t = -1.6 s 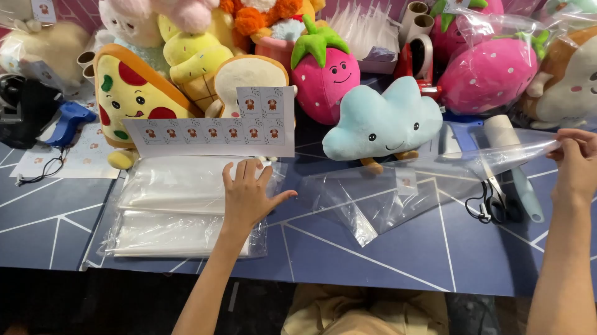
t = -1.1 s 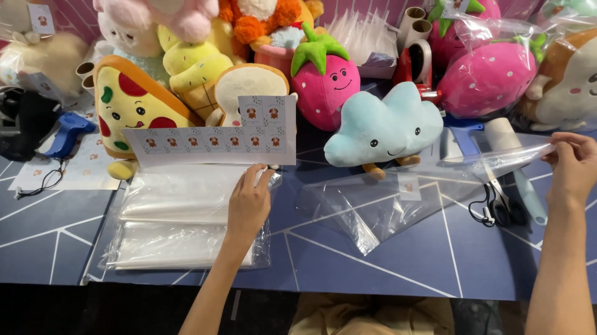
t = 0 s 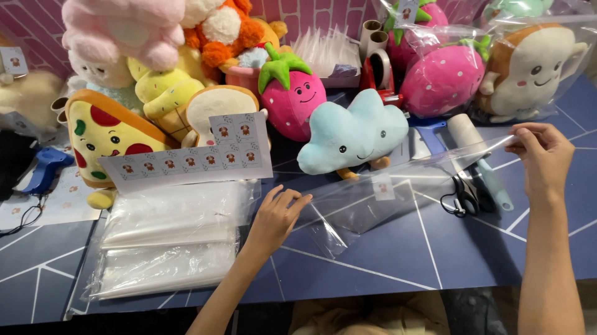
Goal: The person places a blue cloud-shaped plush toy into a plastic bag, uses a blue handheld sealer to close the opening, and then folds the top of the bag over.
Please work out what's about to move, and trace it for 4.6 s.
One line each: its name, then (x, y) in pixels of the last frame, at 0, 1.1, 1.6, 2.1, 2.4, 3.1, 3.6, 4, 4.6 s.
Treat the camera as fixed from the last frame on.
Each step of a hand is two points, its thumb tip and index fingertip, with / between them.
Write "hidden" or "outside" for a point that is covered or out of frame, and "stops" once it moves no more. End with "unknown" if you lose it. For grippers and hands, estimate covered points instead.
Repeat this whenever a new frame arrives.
clear plastic zip bag: (392, 193) (386, 205) (394, 179) (414, 160) (412, 189) (410, 186) (392, 167) (371, 171) (368, 170)
left hand: (293, 206)/(309, 196) (338, 228)/(314, 182) (314, 200)/(320, 189) (326, 208)/(325, 216) (369, 281)/(387, 262) (380, 118)/(395, 90) (341, 82)/(355, 90) (319, 77)/(324, 72) (314, 68)/(318, 76)
right hand: (519, 130)/(516, 129) (499, 98)/(500, 97) (534, 74)/(536, 74) (554, 74)/(560, 69) (536, 80)/(541, 77) (558, 52)/(556, 53) (471, 73)/(478, 50) (431, 73)/(425, 77) (426, 76)/(420, 81)

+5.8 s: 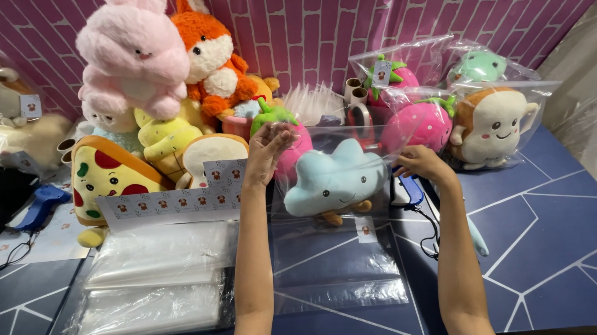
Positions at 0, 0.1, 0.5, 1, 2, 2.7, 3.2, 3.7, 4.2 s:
clear plastic zip bag: (336, 216) (335, 216) (331, 212) (329, 211) (334, 219) (356, 205) (349, 203) (337, 216) (343, 215)
left hand: (288, 131)/(283, 127) (285, 131)/(280, 127) (279, 131)/(273, 126) (277, 130)/(276, 125) (281, 121)/(294, 117) (316, 169)/(318, 142) (288, 171)/(305, 174) (293, 178)/(301, 187) (291, 185)/(305, 177)
right hand: (392, 160)/(388, 158) (386, 163)/(389, 166) (370, 162)/(383, 172) (371, 165)/(386, 167) (369, 155)/(372, 151) (408, 154)/(409, 146) (415, 173)/(411, 168) (410, 191)/(409, 197) (396, 192)/(407, 158)

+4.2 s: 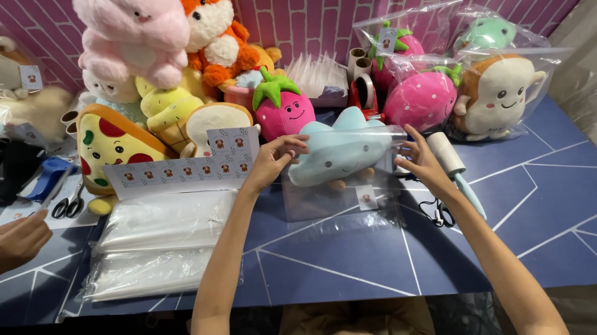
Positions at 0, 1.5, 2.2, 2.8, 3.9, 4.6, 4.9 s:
clear plastic zip bag: (345, 181) (352, 226) stops
small paper tag with bear print: (367, 197) (367, 197) (366, 196) (384, 154) (305, 96) (298, 95) (305, 95)
blue tagging gun: (407, 160) (407, 160) (407, 160) (407, 160) (408, 150) (462, 107) (458, 82)
left hand: (294, 153)/(308, 144) (327, 237)/(333, 211) (337, 231)/(339, 206) (355, 182)/(354, 162) (306, 92)/(303, 91) (298, 91)/(299, 88) (304, 91)/(305, 87)
right hand: (398, 160)/(410, 126) (395, 188)/(393, 184) (368, 195)/(374, 188) (391, 153)/(398, 151) (398, 159)/(420, 159) (459, 122)/(461, 118) (444, 108)/(452, 92)

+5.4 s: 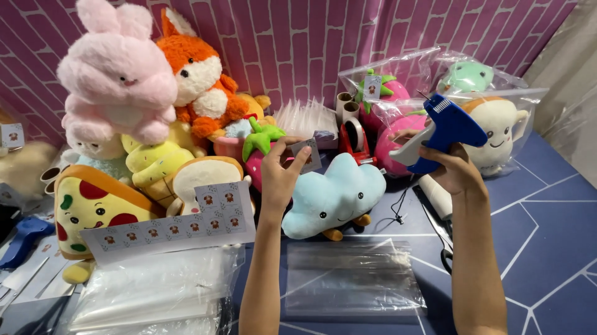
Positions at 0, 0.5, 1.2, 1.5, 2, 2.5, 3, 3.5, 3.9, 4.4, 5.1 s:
small paper tag with bear print: (306, 155) (322, 149) (330, 145) (329, 146) (327, 146) (326, 146) (327, 145) (329, 146) (328, 145) (327, 146) (336, 149)
blue tagging gun: (448, 128) (410, 137) (368, 167) (365, 169) (362, 170) stops
left hand: (309, 145)/(305, 140) (317, 143)/(325, 138) (328, 144)/(326, 137) (328, 144)/(323, 137) (328, 143)/(320, 137) (327, 144)/(322, 139) (326, 144)/(322, 140) (327, 147)/(325, 141) (323, 145)/(321, 144) (320, 145)/(320, 144) (330, 146)/(332, 145)
right hand: (411, 147)/(415, 124) (377, 154)/(381, 135) (349, 173)/(350, 162) (348, 175)/(349, 162) (345, 175)/(347, 162) (345, 173)/(347, 162) (347, 175)/(348, 165) (348, 171)/(347, 166) (346, 172)/(346, 168) (339, 171)/(339, 171) (345, 169)/(344, 168)

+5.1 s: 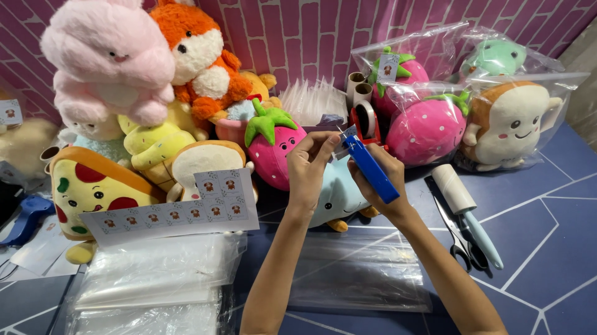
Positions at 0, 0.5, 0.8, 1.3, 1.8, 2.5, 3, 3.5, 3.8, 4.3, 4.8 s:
small paper tag with bear print: (345, 140) (414, 105) (424, 99) (358, 126) (356, 134) (352, 133) (354, 135) (351, 136) (389, 137) (384, 165) (382, 162)
blue tagging gun: (370, 168) (447, 126) (455, 118) (389, 137) (381, 144) (374, 145) (379, 147) (375, 149) (417, 153) (391, 189) (388, 189)
left hand: (338, 136)/(340, 135) (332, 144)/(328, 134) (330, 173)/(323, 157) (326, 176)/(326, 160) (327, 179)/(330, 163) (339, 167)/(348, 162) (350, 161)/(356, 157) (344, 165)/(352, 161) (356, 163)/(357, 158) stops
right hand: (354, 162)/(353, 160) (416, 124)/(410, 131) (420, 121)/(424, 119) (362, 161)/(369, 146) (364, 166)/(369, 149) (364, 163)/(364, 143) (366, 164)/(364, 149) (366, 164)/(366, 152) (395, 162)/(400, 154) (392, 193)/(392, 178) (390, 190)/(389, 180)

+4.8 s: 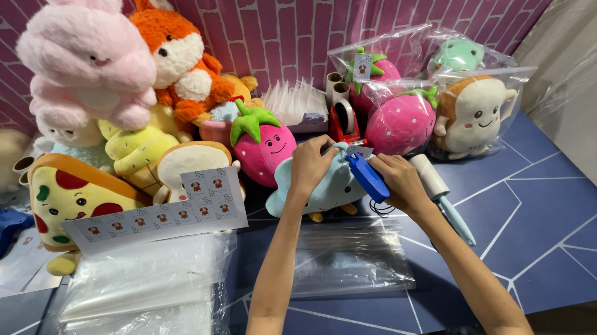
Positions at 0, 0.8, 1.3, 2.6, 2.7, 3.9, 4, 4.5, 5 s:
left hand: (338, 151)/(339, 149) (342, 151)/(342, 147) (345, 155)/(347, 150) (347, 159)/(352, 152) stops

